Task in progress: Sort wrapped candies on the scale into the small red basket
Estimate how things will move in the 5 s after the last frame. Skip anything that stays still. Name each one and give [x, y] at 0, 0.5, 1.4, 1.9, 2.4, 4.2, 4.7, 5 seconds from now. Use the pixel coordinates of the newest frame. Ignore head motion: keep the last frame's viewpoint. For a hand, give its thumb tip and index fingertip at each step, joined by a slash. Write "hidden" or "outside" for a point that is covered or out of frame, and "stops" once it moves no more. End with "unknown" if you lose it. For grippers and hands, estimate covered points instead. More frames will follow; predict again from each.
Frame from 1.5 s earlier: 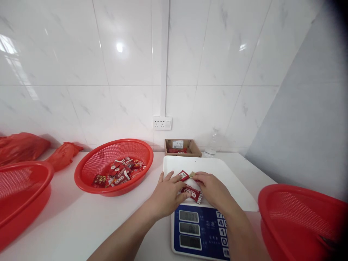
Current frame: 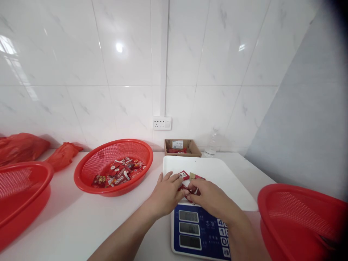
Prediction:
dark red Dove chocolate bar: [188, 188] [188, 193] [187, 194] [187, 194] [187, 195] [181, 193] stops
red candy with yellow lettering: hidden hidden hidden hidden hidden outside [219, 216] [179, 171]
red candy packet with white pattern: hidden hidden hidden hidden hidden hidden [228, 238] [212, 199]
left hand: [188, 190]/[188, 181] [193, 198]/[193, 192] [194, 201]/[193, 194] [193, 200]/[192, 193] [192, 197]/[191, 191] [189, 190]/[191, 185] [218, 226]/[220, 205] [179, 173]/[179, 172]
right hand: [189, 194]/[191, 199] [204, 182]/[196, 179] [198, 182]/[193, 176] [198, 182]/[193, 175] [197, 179]/[193, 176] outside [223, 222]/[220, 220] [214, 196]/[208, 186]

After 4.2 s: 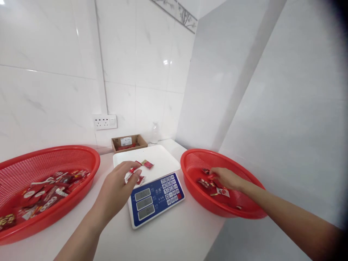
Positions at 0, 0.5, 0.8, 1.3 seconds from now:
red candy with yellow lettering: [211, 176] [160, 178] [129, 158] [124, 156]
red candy packet with white pattern: hidden [165, 186] [156, 172] [151, 176]
left hand: [139, 170]/[140, 167] [160, 184]/[160, 172] [130, 160]/[130, 160] [123, 158]/[124, 158]
right hand: [209, 168]/[210, 173] [161, 178]/[161, 179] [157, 169]/[153, 164] [154, 173]/[151, 171]

